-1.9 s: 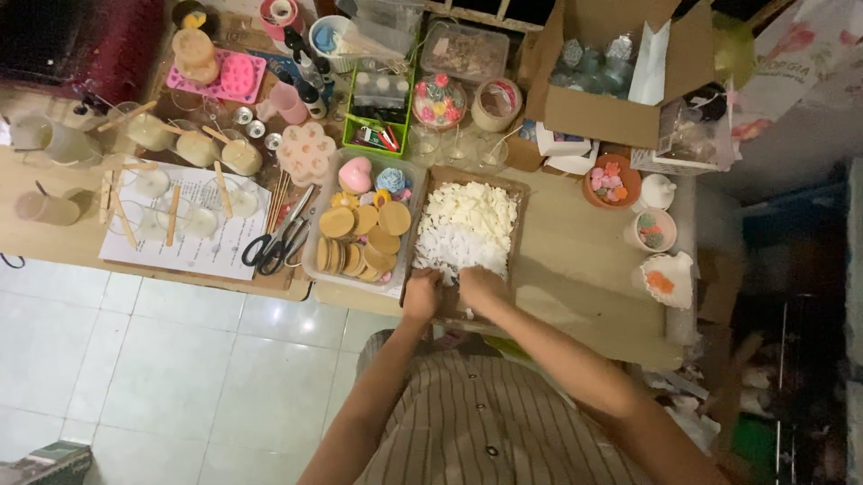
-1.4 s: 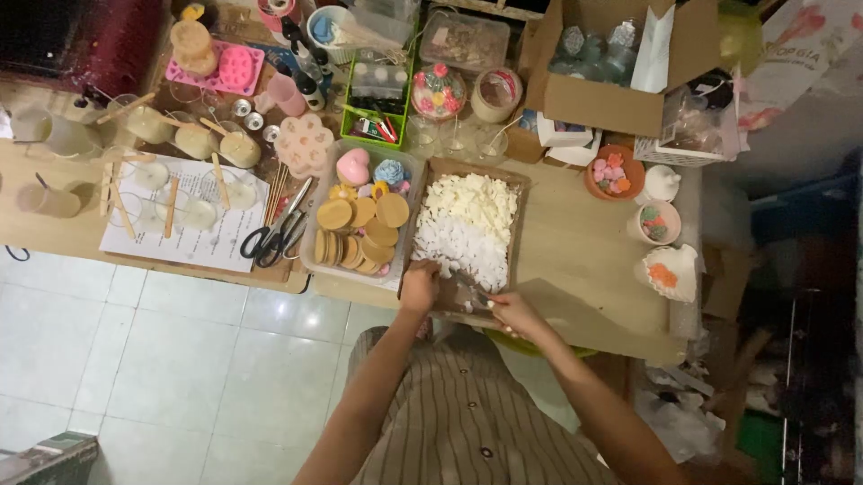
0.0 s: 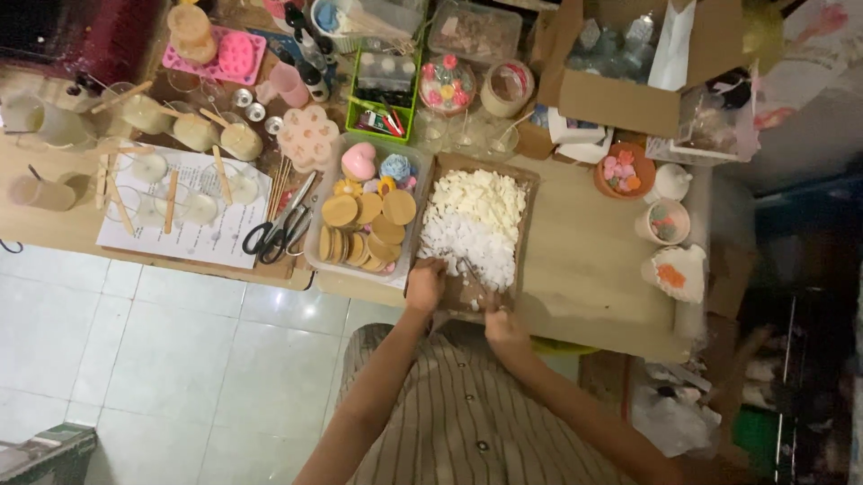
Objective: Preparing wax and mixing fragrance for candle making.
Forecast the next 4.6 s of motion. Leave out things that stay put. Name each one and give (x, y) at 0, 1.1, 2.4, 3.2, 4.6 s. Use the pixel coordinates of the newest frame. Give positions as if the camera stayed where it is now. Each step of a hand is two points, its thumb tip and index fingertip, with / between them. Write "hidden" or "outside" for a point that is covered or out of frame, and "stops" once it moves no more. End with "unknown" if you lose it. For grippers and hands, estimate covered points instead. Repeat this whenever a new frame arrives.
knife with wooden handle: (481, 291) (460, 259) (470, 274) (480, 266) (482, 279)
left hand: (442, 272)/(446, 266) (440, 270)/(443, 264) (440, 266)/(443, 260) (438, 265)/(440, 260) (444, 240)/(437, 241)
right hand: (499, 313)/(494, 296) (493, 259)/(493, 262) (481, 291)/(478, 267) (492, 301)/(491, 268) (491, 306)/(493, 285)

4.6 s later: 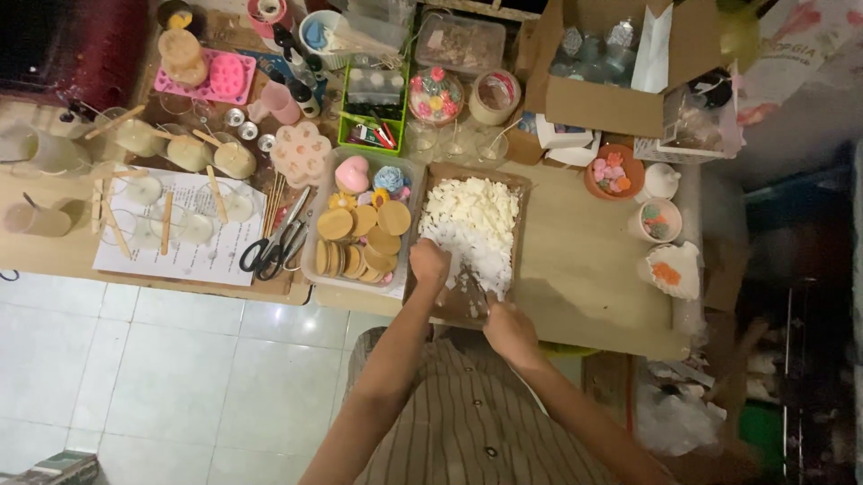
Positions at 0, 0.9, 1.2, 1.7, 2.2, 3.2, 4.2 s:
knife with wooden handle: (481, 292) (489, 300) (462, 305) (498, 317) (482, 297) (459, 273) (483, 293)
left hand: (441, 253)/(435, 255) (439, 270)/(435, 265) (435, 266)/(431, 261) (427, 267)/(423, 261) (434, 270)/(430, 262) (450, 273)/(453, 273) (448, 271)/(447, 268)
right hand: (492, 319)/(492, 298) (507, 328)/(504, 316) (475, 326)/(468, 316) (511, 339)/(510, 328) (502, 325)/(496, 312) (478, 282)/(477, 277) (496, 322)/(494, 302)

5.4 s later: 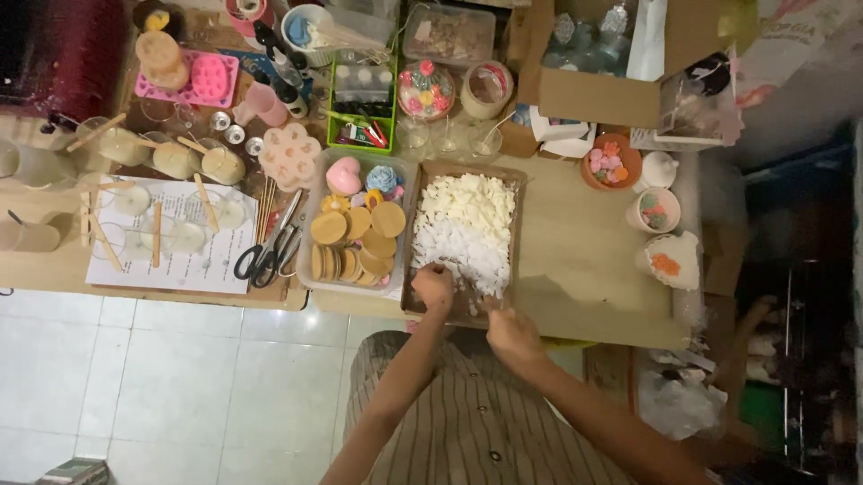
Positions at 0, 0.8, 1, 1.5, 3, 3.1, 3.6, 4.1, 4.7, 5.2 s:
knife with wooden handle: (475, 292) (449, 265) (453, 272) (482, 298) (472, 302) (470, 304) (472, 300) (466, 289) stops
left hand: (445, 267)/(442, 266) (446, 267)/(443, 267) (447, 270)/(444, 268) (442, 267)/(444, 264) (441, 297)/(456, 272) (447, 300)/(463, 273) (449, 312)/(461, 272) (425, 315)/(441, 266) (430, 301)/(437, 268) (430, 300)/(434, 268)
right hand: (501, 324)/(489, 298) (465, 283)/(468, 284) (466, 296)/(469, 298) (494, 324)/(490, 317) (479, 308)/(484, 316) (480, 311)/(484, 318) (479, 301)/(478, 306) (475, 292)/(481, 301) (472, 296)/(479, 303) (467, 296)/(479, 310)

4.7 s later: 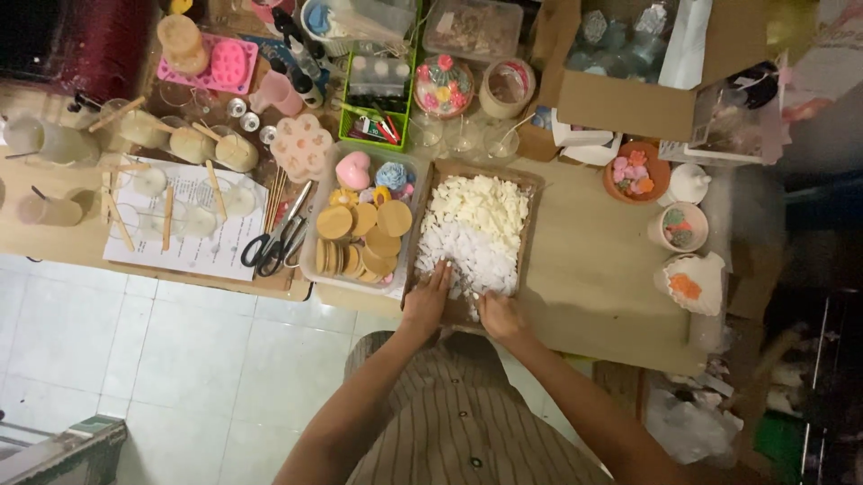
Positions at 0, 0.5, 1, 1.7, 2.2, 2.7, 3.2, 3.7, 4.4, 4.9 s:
knife with wooden handle: (472, 291) (472, 287) (468, 291) (461, 290) hidden hidden hidden hidden (524, 298) (501, 317)
brown tray of wax flakes: (475, 242) (475, 242) (475, 242) (475, 242) (468, 243) (464, 244) (463, 239) (457, 250) (459, 274) (459, 274)
crumpled white tissue: hidden hidden hidden hidden (394, 320) (402, 333) (413, 324) (416, 324) (427, 309) (406, 329)
left hand: (436, 295)/(446, 262) (436, 294)/(443, 262) (427, 297)/(440, 260) (425, 294)/(431, 270) (382, 315)/(383, 298) (395, 308)/(408, 309) (413, 301)/(418, 307) (414, 300)/(423, 307) (419, 288)/(428, 294) (394, 309)/(414, 318)
right hand: (479, 294)/(487, 301) (474, 293)/(487, 308) (477, 295)/(486, 305) (468, 295)/(483, 306) (492, 292)/(505, 305) (488, 270)/(500, 288) (505, 251)/(508, 272) (503, 265)/(503, 287) (537, 320)/(546, 319) (511, 342)/(517, 335)

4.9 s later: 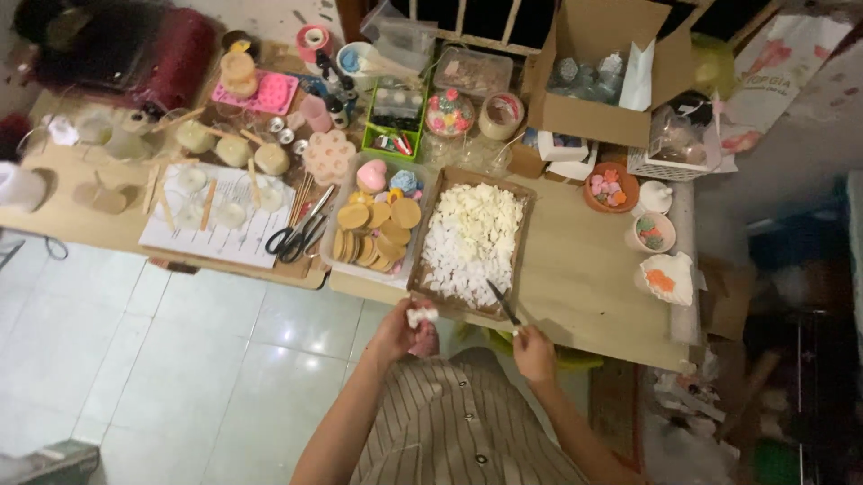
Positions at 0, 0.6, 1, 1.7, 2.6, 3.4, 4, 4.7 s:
knife with wooden handle: (507, 310) (489, 314) (368, 273) (364, 112) hidden hidden hidden hidden
crumpled white tissue: (421, 317) (348, 419) (287, 380) (87, 192) (21, 117) outside stops
metal stirring spoon: hidden hidden hidden (130, 3) (102, 58) (57, 32) (105, 55) (119, 49)
left hand: (410, 299)/(429, 307) (350, 406)/(348, 403) (308, 365)/(311, 362) (179, 227)/(183, 232) (109, 160)/(108, 161) (105, 124)/(111, 123) (91, 119)/(104, 120) (67, 126)/(83, 128)
right hand: (517, 333)/(522, 327) (494, 335)/(491, 341) (372, 302)/(369, 289) (347, 130)/(360, 134) (111, 86)/(110, 66) (60, 28)/(66, 25) (112, 48)/(123, 51) (126, 40)/(133, 31)

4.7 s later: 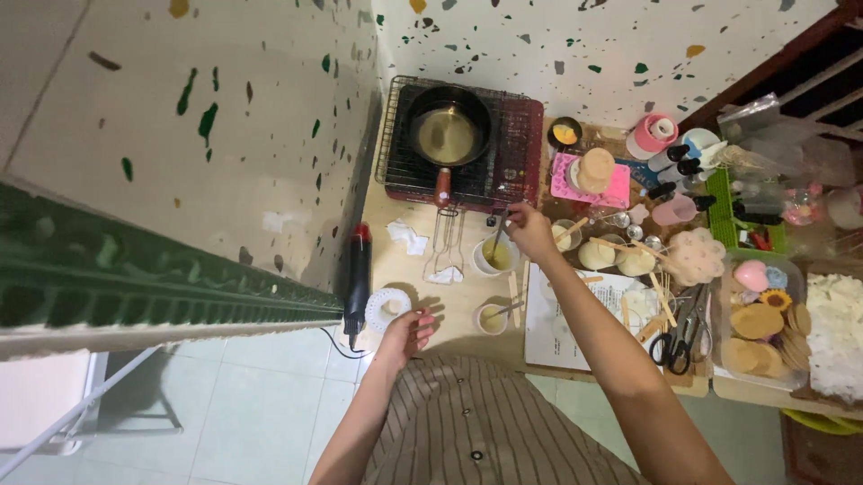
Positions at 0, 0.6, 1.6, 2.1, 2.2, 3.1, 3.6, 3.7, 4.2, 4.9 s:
black saucepan with wooden handle: (448, 128) (432, 126) (537, 170) (554, 231) (555, 232) (547, 232) (528, 166) (509, 153) (444, 128) (436, 135)
metal stirring spoon: (499, 233) hidden (489, 240) stops
left hand: (418, 315)/(427, 311) (393, 338)/(405, 330) (414, 334)/(426, 328) (423, 337)/(435, 332) (423, 339)/(435, 334) (419, 342)/(433, 336) (416, 341)/(430, 337) (414, 342)/(427, 337) (391, 350)/(405, 340) (424, 334)/(435, 330)
right hand: (510, 225)/(510, 210) (420, 179)/(422, 189) (538, 256)/(545, 260) (544, 307)/(548, 310) (542, 307)/(546, 313) (544, 305)/(550, 310) (538, 245)/(547, 249) (520, 227)/(528, 233) (436, 189)/(444, 192) (486, 232)/(492, 221)

